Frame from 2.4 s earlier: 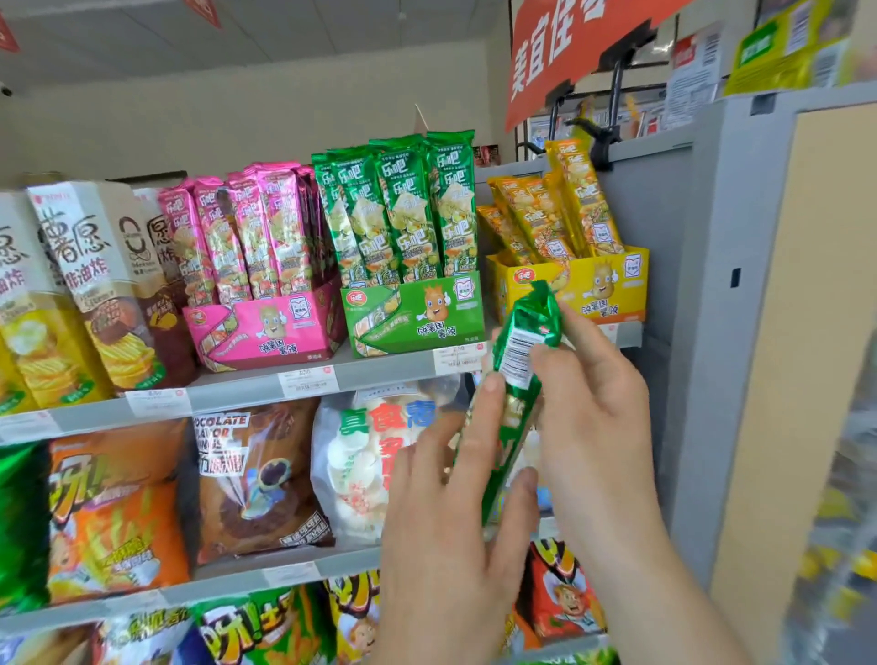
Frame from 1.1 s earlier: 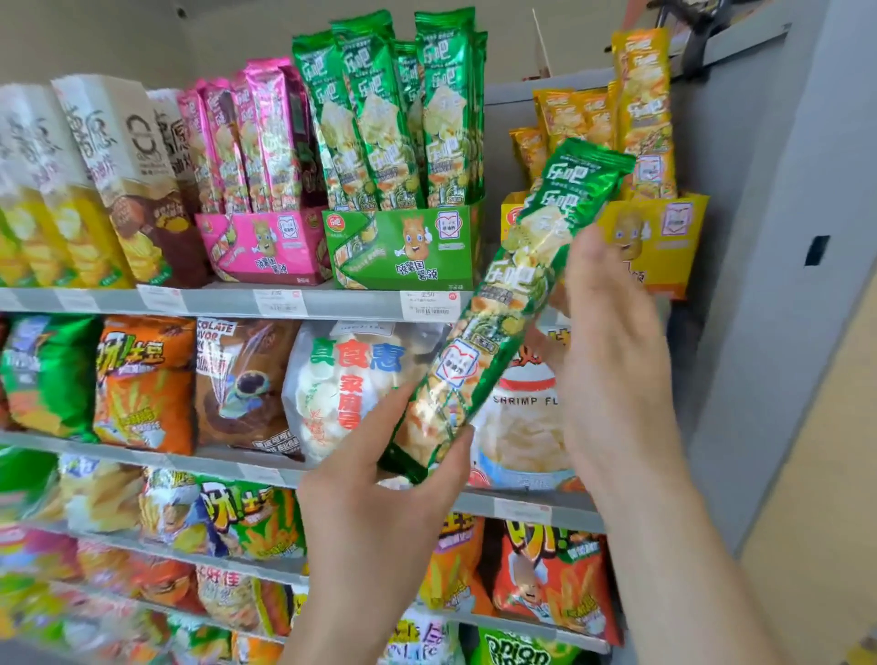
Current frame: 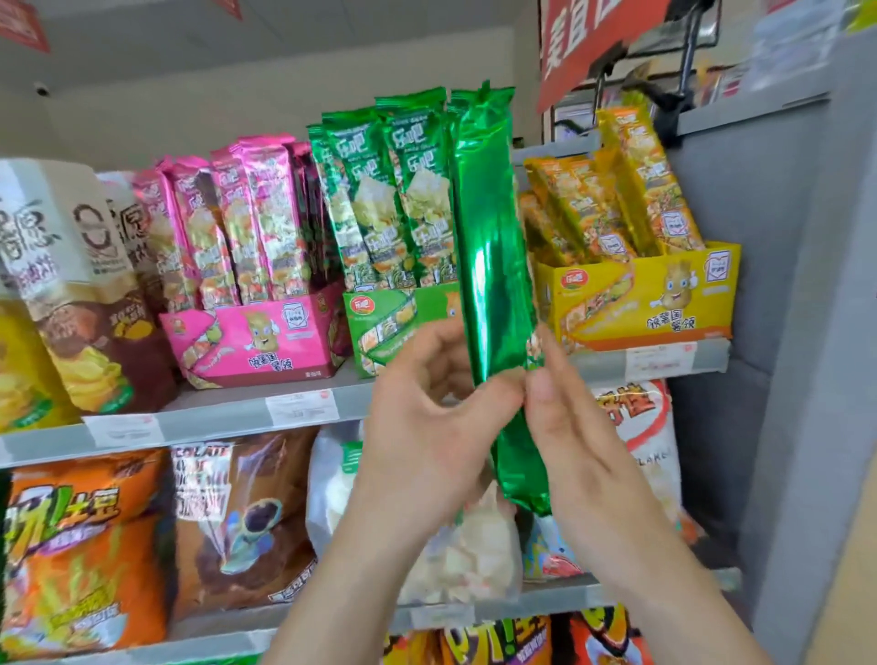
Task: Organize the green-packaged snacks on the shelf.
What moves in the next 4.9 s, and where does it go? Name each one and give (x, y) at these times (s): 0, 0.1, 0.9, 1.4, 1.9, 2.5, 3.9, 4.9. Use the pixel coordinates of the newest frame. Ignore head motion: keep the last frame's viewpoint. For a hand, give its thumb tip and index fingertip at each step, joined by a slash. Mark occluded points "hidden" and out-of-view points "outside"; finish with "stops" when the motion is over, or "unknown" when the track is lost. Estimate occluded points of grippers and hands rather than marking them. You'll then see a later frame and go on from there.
long green snack packet: (499, 299) (470, 293) (448, 296) (498, 244) outside (432, 86) hidden hidden
left hand: (534, 379)/(520, 332) (483, 321)/(488, 312) (382, 148)/(409, 181) outside/(434, 42) (423, 176)/(397, 135) (431, 155)/(404, 88) (429, 99)/(444, 111) outside
right hand: (515, 382)/(510, 308) (496, 392)/(495, 302) (429, 432)/(465, 324) (450, 196)/outside outside (413, 99)/(437, 52) (394, 93)/(422, 136) (407, 10)/(407, 49)

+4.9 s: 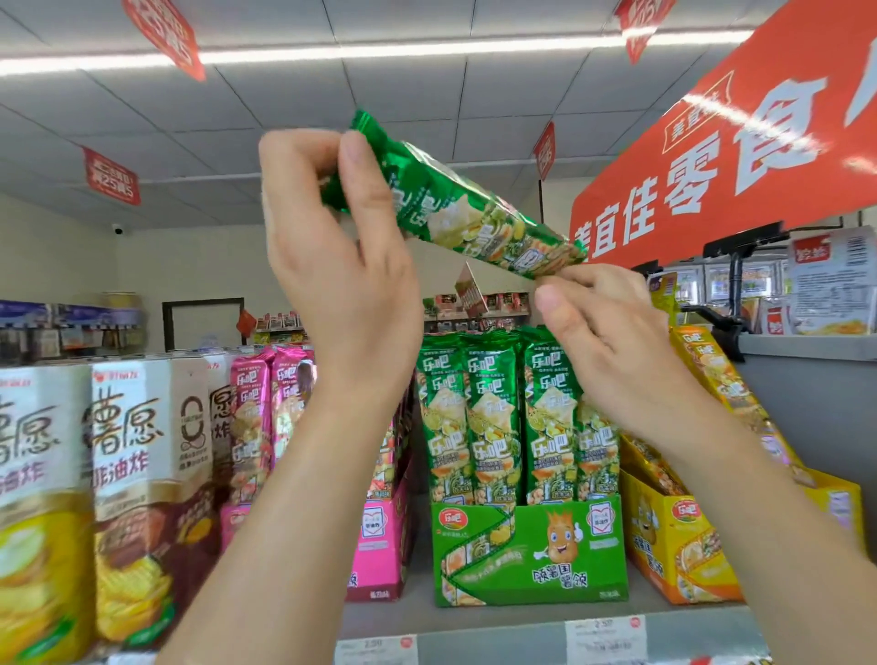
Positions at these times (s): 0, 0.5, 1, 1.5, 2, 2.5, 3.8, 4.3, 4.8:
long green snack packet: (459, 213) (603, 295) (646, 472) (525, 633) (466, 633) outside (552, 650) (694, 440) (571, 212)
left hand: (336, 144)/(357, 163) (536, 509)/(523, 472) (502, 594)/(487, 509) (399, 568)/(387, 496) outside/(513, 646) (402, 539)/(457, 534) (580, 496)/(543, 468) (569, 358)/(524, 305) (559, 443)/(526, 383)
right hand: (553, 285)/(520, 289) (579, 250)/(601, 196) (801, 349)/(806, 325) outside/(663, 656) outside outside (491, 651)/(608, 450) (631, 358)/(689, 242) (558, 189)/(647, 18)

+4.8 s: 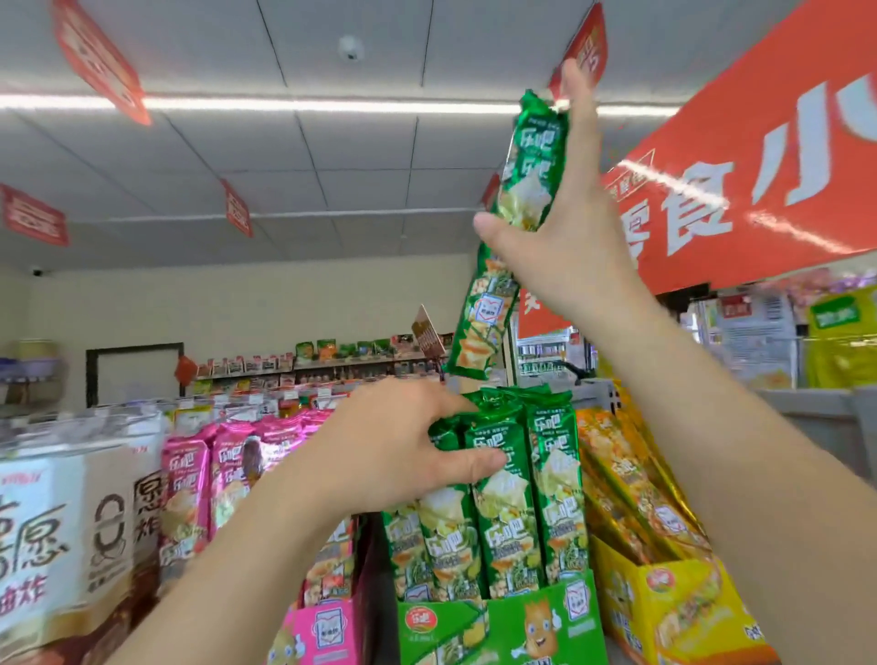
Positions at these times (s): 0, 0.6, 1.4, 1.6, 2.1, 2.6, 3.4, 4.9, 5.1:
long green snack packet: hidden hidden hidden hidden (455, 334) (426, 213) (577, 424) (634, 543) (625, 549)
left hand: (511, 464)/(477, 403) (491, 392)/(439, 388) (468, 323)/(463, 364) (460, 338)/(455, 347) (451, 301)/(445, 306) (372, 166)/(368, 150) (561, 540)/(540, 475) outside/(579, 560) outside/(566, 592)
right hand: (493, 219)/(559, 68) (445, 312)/(451, 354) (455, 375)/(443, 348) (454, 373)/(450, 357) (467, 355)/(462, 356) (476, 292)/(479, 266) (624, 358)/(677, 271) (641, 500)/(688, 389) (653, 492)/(682, 388)

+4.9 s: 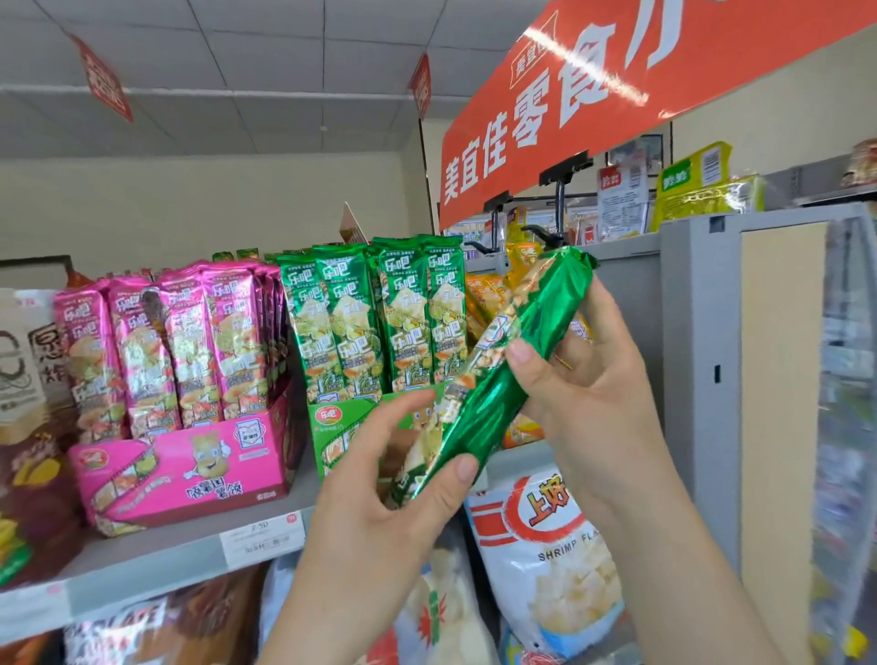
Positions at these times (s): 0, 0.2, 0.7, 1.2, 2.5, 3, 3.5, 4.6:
long green snack packet: (493, 377) (486, 382) (410, 426) (412, 416) (497, 405) (515, 284) (420, 93) (363, 223)
left hand: (485, 465)/(451, 392) (465, 503)/(442, 420) (330, 414)/(278, 337) (354, 345)/(324, 301) (507, 289)/(512, 286) (417, 254)/(387, 222) (402, 285)/(383, 251) (410, 284)/(378, 276)
right hand: (503, 346)/(550, 262) (511, 338)/(546, 261) (499, 509)/(510, 433) (450, 554)/(476, 468) (498, 392)/(472, 318) (494, 137)/(481, 141) outside (350, 257)/(333, 191)

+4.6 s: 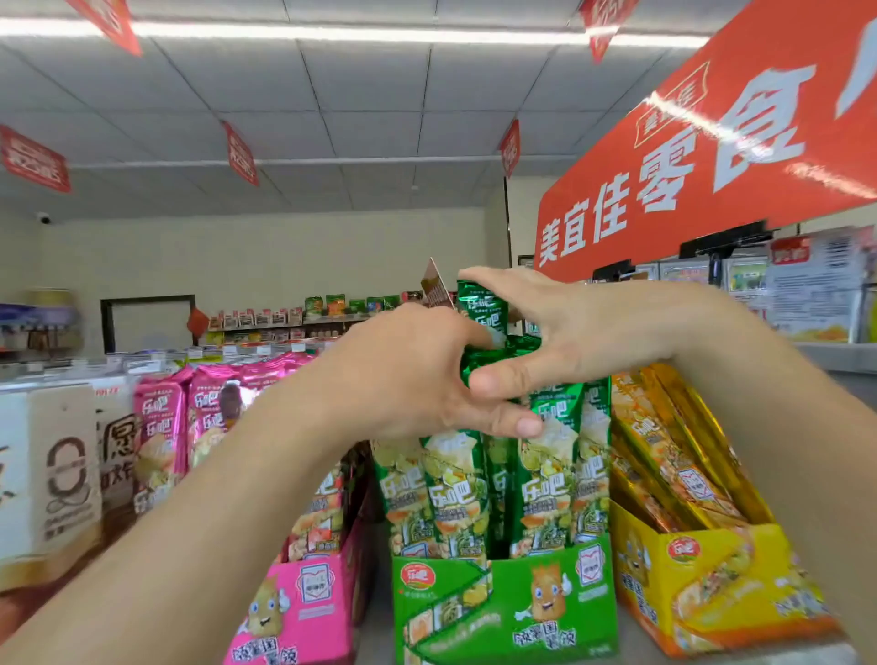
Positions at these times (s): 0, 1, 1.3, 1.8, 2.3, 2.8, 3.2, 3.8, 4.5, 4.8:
long green snack packet: (484, 322) (498, 322) (493, 323) (513, 321) (537, 311) (524, 330) hidden hidden hidden hidden
long green snack packet: hidden hidden hidden hidden hidden hidden (456, 312) (460, 239) (747, 155) (701, 335)
left hand: (556, 425)/(491, 382) (477, 359)/(465, 377) (420, 361)/(395, 380) (476, 343)/(473, 360) (453, 340)/(449, 349) (430, 334)/(438, 346) (449, 261)/(454, 257) (453, 134)/(455, 125) (605, 327)/(591, 218) (713, 509)/(659, 402)
right hand: (475, 383)/(443, 274) (446, 366)/(448, 299) (472, 352)/(475, 372) (475, 357)/(471, 272) (505, 310)/(511, 245) (491, 279)/(489, 315) (492, 335)/(469, 336) (446, 275)/(443, 240) (727, 148)/(650, 179) (702, 342)/(641, 298)

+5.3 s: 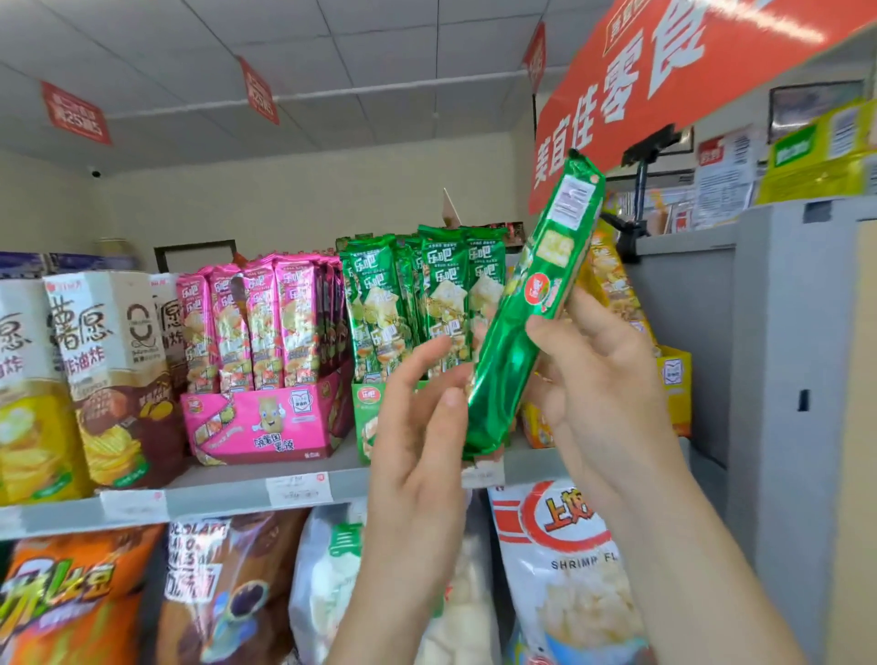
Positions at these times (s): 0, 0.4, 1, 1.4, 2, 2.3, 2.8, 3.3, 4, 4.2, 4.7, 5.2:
long green snack packet: (534, 304) (575, 342) (601, 398) (621, 384) (554, 424) (525, 436) (503, 431) (540, 402) (515, 412) (492, 408) (492, 342) (465, 202)
left hand: (464, 388)/(460, 339) (574, 496)/(539, 418) (594, 560)/(567, 471) (636, 494)/(597, 411) (547, 376)/(568, 386) (504, 290)/(491, 282) (437, 264)/(488, 293) (544, 346)/(544, 352) (523, 360)/(504, 369) (473, 361)/(501, 362) (515, 304)/(502, 286) (500, 189)/(491, 147)
right hand: (515, 323)/(506, 290) (591, 319)/(556, 289) (692, 248)/(602, 250) (667, 266)/(622, 283) (587, 380)/(549, 316) (548, 445)/(497, 463) (569, 470)/(491, 519) (579, 472)/(550, 444) (572, 525)/(555, 465) (566, 550)/(561, 465) (480, 536)/(543, 424) (450, 118)/outside

